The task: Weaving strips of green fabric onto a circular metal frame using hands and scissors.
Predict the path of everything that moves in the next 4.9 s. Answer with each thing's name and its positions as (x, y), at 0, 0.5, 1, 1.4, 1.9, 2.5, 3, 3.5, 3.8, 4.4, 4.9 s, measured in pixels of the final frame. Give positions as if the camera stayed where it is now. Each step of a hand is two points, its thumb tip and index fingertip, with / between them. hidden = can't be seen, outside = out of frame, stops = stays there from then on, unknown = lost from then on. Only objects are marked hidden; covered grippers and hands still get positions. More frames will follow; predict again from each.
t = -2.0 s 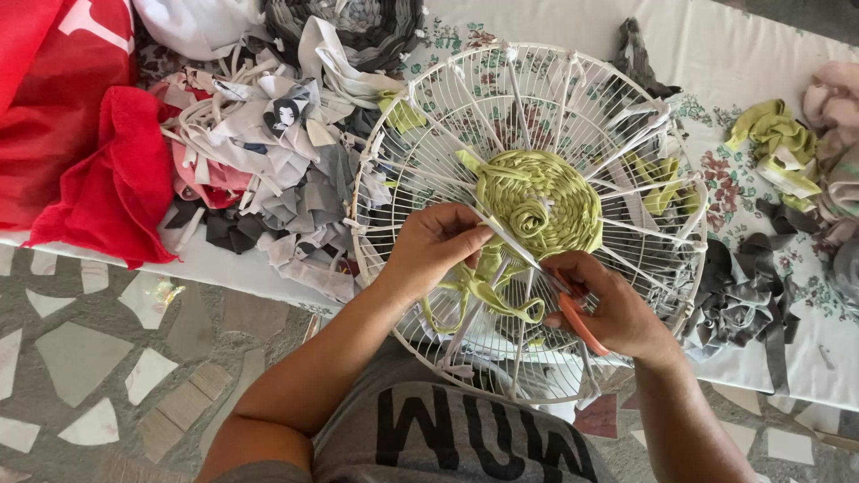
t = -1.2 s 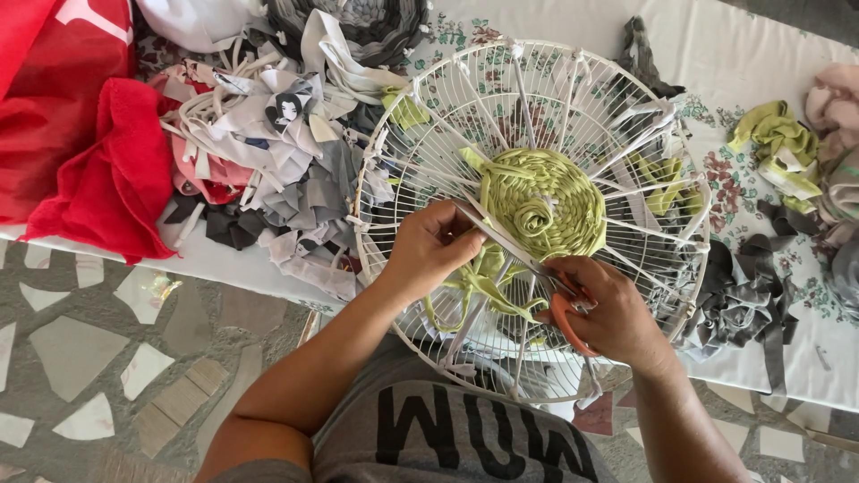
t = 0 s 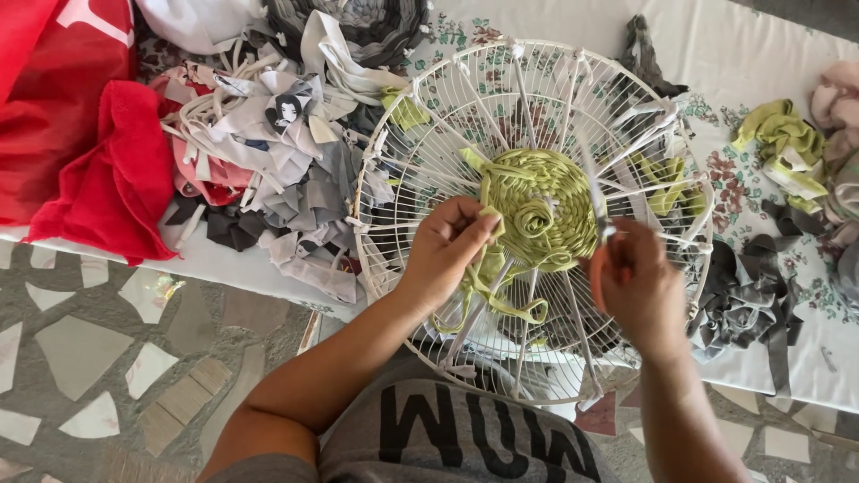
orange-handled scissors: (601, 225) (579, 207) (603, 246) stops
long green fabric strip: (486, 268) (479, 274) (453, 263) (454, 260) (468, 253) stops
left hand: (495, 221)/(492, 228) (482, 244)/(485, 244) (432, 212)/(433, 199) (430, 192)/(437, 170) (496, 156)/(499, 150) (498, 176)/(496, 163) (492, 162)/(497, 159) (487, 160)/(496, 161) (499, 165)/(503, 153) (486, 160)/(495, 147) (492, 165)/(496, 154)
right hand: (601, 254)/(612, 224) (579, 231)/(574, 220) (530, 180)/(525, 158) (528, 167)/(529, 157) (521, 158)/(518, 136) (503, 172)/(513, 153) (516, 159)/(508, 156) (517, 164)/(514, 153) (511, 164)/(511, 153) (517, 166)/(509, 161) (520, 169)/(507, 164)

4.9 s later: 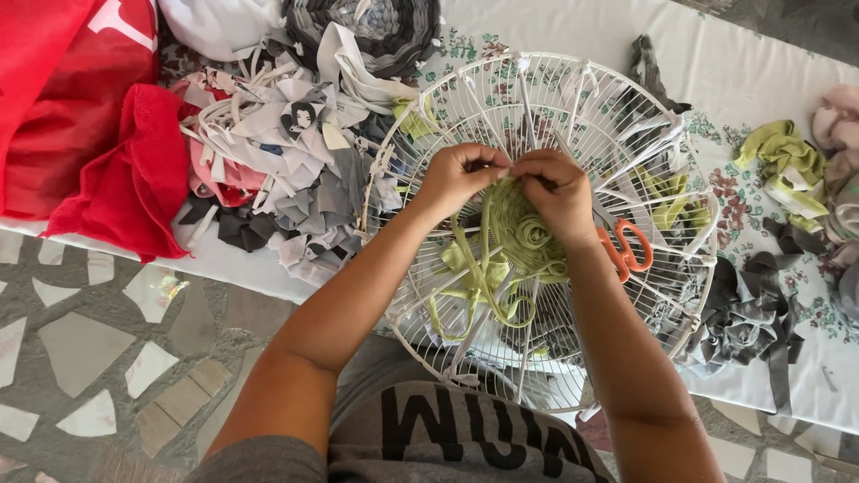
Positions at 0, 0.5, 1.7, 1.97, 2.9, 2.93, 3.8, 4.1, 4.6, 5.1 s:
orange-handled scissors: (621, 243) (621, 243) (594, 218) (596, 212) (554, 212) (554, 212) (556, 210) (556, 208) (557, 208) (585, 232)
right hand: (526, 178)/(515, 174) (517, 182)/(517, 176) (602, 247)/(607, 229) (601, 244)/(612, 223) (570, 250)/(563, 200) (570, 251)/(563, 200) (568, 246)/(567, 202) (566, 244)/(565, 202) (567, 240)/(570, 201) (590, 248)/(607, 231)

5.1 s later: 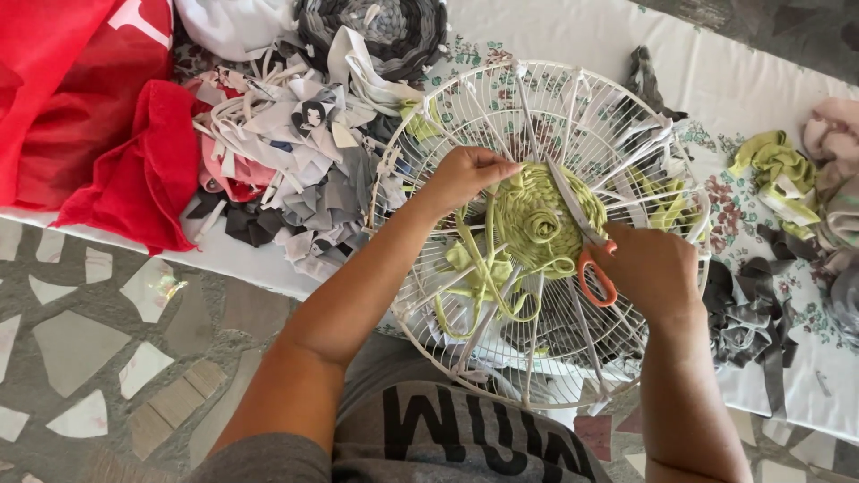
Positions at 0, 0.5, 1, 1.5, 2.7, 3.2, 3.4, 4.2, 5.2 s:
orange-handled scissors: (588, 235) (581, 263) stops
long green fabric strip: (479, 268) (483, 267) (477, 267) (478, 267) (478, 267) (478, 266) (478, 269) (479, 269) (524, 174)
left hand: (514, 172)/(513, 173) (513, 174)/(513, 180) (491, 165)/(497, 135) (515, 164)/(515, 150) (512, 173)/(514, 164) (507, 173)/(507, 165) (509, 171)/(509, 164) (515, 188)/(517, 176) (568, 231)/(563, 210)
right hand: (592, 251)/(608, 236) (520, 186)/(526, 180) (526, 176)/(530, 175) (525, 176)/(525, 175) (521, 172)/(519, 166) (518, 175)/(526, 171) (517, 179)/(521, 177) (572, 157)/(563, 155) (587, 146)/(584, 152)

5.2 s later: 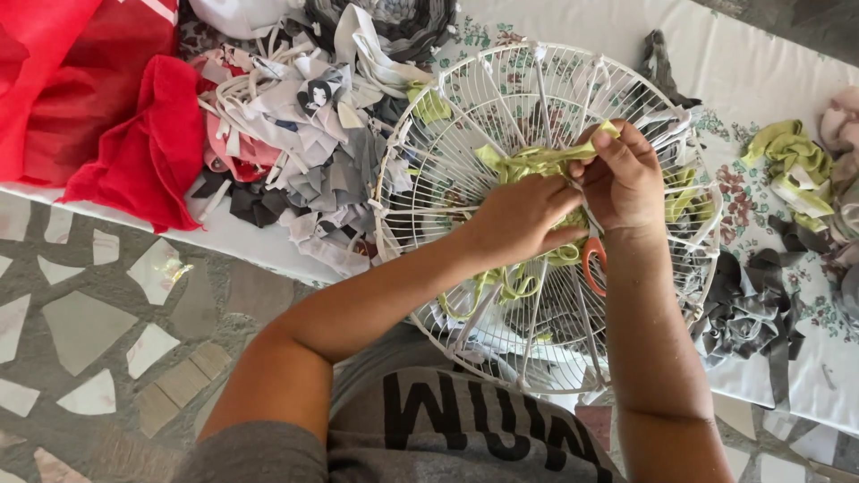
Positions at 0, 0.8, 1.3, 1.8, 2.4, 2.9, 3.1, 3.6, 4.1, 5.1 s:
long green fabric strip: (537, 164) (502, 191) (509, 215) (502, 207) (519, 195) (527, 187) (503, 194) (490, 206) (528, 201) (476, 194)
left hand: (581, 223)/(576, 201) (475, 151)/(473, 173) (490, 296)/(491, 290) (520, 194)/(529, 171) (503, 199)/(543, 136) (527, 171)/(536, 148) (478, 119)/(502, 133) (477, 121)/(472, 129) (524, 196)/(554, 138) (344, 75)/(359, 101)
right hand: (603, 136)/(600, 142) (600, 145)/(598, 149) (600, 147)/(604, 152) (572, 174)/(580, 167) (545, 218)/(551, 211) (535, 235)/(536, 226) (555, 214)/(556, 214) (531, 228)/(533, 233) (551, 212)/(553, 210) (591, 232)/(585, 233)

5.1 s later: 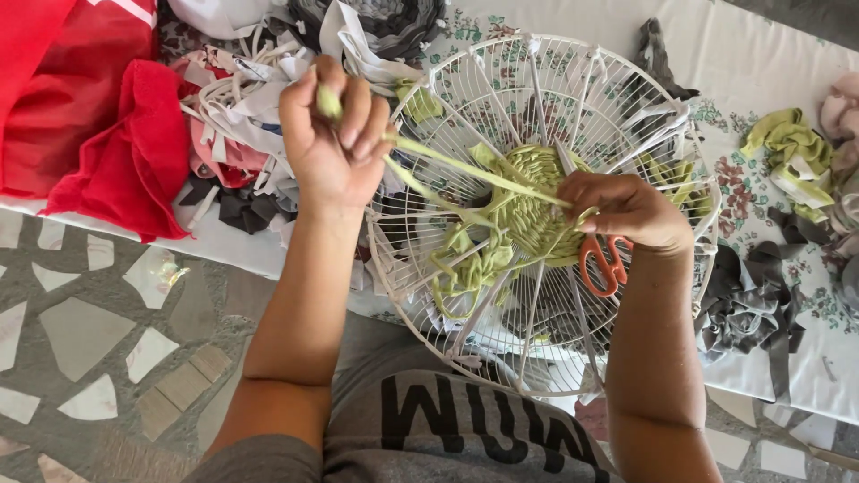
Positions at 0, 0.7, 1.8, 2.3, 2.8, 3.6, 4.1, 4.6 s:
long green fabric strip: (463, 195) (466, 148) (494, 193) (488, 229) (490, 217) (469, 233) (483, 261) (483, 264)
left hand: (319, 77)/(336, 104) (359, 65)/(390, 62) (411, 188)/(433, 153) (503, 176)/(508, 186) (460, 207)/(481, 194) (445, 218)/(442, 205) (536, 201)/(539, 196) (529, 182)/(537, 166)
right hand: (585, 228)/(578, 229) (591, 228)/(588, 229) (646, 191)/(637, 195) (580, 224)/(576, 229) (648, 185)/(638, 186) (583, 218)/(576, 213) (567, 197)/(561, 195) (550, 181)/(557, 175)

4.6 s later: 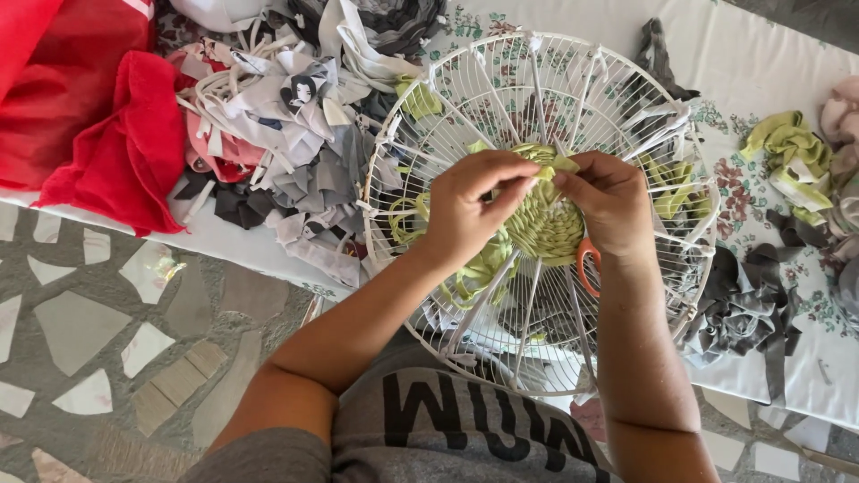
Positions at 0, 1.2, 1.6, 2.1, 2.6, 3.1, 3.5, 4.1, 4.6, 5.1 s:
long green fabric strip: (483, 262) (482, 270) (486, 274) (551, 218) (498, 259) (492, 259) (490, 254) (498, 252) (520, 214) (494, 258)
left hand: (530, 180)/(538, 164) (531, 203)/(530, 194) (528, 217)/(538, 215) (541, 226)/(536, 226) (523, 224)/(526, 220) (512, 221)/(518, 217) (506, 222)/(510, 212) (517, 224)/(523, 217) (479, 226)/(485, 219) (513, 228)/(518, 209)
right hand: (551, 180)/(557, 174) (549, 206)/(550, 194) (559, 218)/(550, 205) (661, 172)/(649, 177) (556, 221)/(555, 218) (548, 231)/(542, 199) (569, 218)/(564, 193) (566, 189)/(559, 191) (711, 159)/(701, 174) (518, 235)/(522, 211)

